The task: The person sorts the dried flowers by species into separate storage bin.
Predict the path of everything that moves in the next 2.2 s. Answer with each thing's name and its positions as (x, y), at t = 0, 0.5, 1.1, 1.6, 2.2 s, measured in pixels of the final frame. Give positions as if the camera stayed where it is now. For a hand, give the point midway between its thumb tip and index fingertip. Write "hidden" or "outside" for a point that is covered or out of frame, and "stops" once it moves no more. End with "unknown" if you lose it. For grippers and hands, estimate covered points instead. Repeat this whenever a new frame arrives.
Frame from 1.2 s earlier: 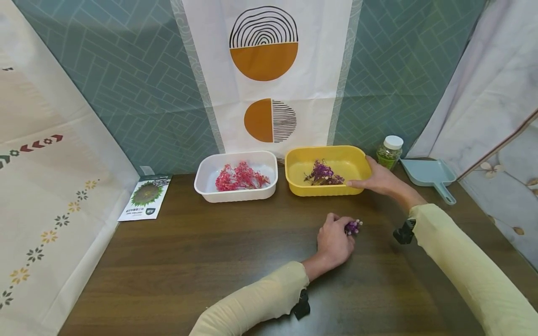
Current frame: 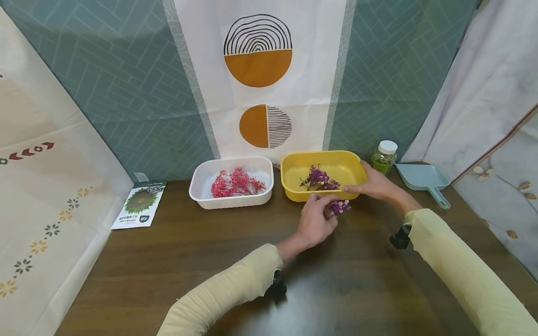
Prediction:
purple dried flower sprig: (339, 207) (331, 180) (317, 160) (316, 159) (312, 159)
left hand: (336, 208) (328, 181) (314, 160) (312, 161) (308, 161)

